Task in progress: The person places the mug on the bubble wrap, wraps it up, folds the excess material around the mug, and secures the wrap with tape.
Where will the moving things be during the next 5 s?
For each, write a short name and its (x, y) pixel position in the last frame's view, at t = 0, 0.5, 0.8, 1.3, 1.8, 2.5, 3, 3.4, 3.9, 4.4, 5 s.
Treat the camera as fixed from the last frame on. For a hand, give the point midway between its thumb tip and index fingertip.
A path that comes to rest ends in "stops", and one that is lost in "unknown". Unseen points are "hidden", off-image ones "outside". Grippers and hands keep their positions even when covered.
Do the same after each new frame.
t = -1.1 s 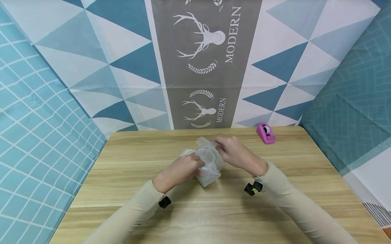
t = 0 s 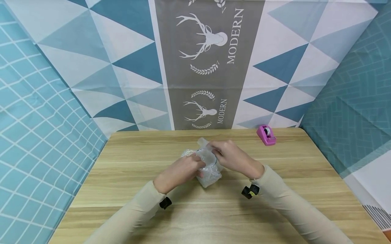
left hand: (199, 174) (199, 174) (199, 174) (198, 175) (199, 175) (199, 175) (199, 174) (199, 174) (201, 172) (201, 169) (203, 166)

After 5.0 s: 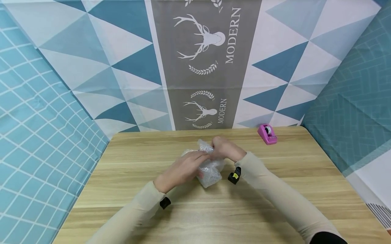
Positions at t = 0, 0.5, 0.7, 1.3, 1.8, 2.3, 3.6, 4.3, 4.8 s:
left hand: (203, 166) (202, 170) (202, 169) (204, 169) (206, 169) (208, 171) (205, 173) stops
right hand: (209, 156) (211, 156) (210, 157) (207, 156) (204, 155) (205, 153) (209, 156) (236, 154) (253, 148)

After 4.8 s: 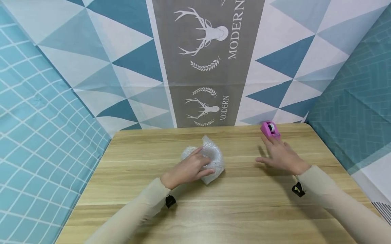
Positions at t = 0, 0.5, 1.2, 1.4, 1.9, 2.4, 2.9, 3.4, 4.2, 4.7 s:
right hand: (257, 146) (264, 137) (273, 128) (275, 131) (273, 134) (272, 134) (274, 134) (275, 129) (280, 131) (278, 137)

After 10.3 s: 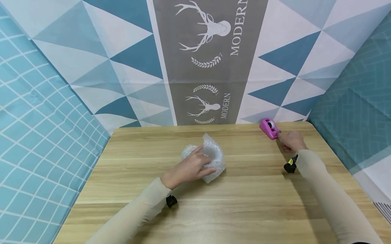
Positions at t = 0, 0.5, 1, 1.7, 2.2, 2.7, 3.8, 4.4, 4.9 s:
strip of clear tape: (279, 135) (278, 137) (277, 140) (249, 150) (233, 155) (221, 162) (216, 159) (219, 159) (220, 159)

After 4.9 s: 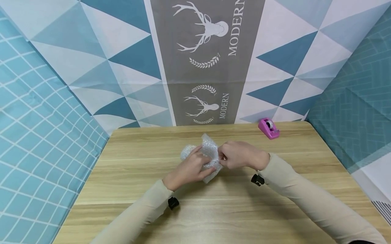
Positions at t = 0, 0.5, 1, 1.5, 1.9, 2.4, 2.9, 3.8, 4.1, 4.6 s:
left hand: (207, 171) (207, 171) (208, 171) (208, 171) (209, 171) (209, 167) (205, 164) (207, 168) (202, 168) (197, 161)

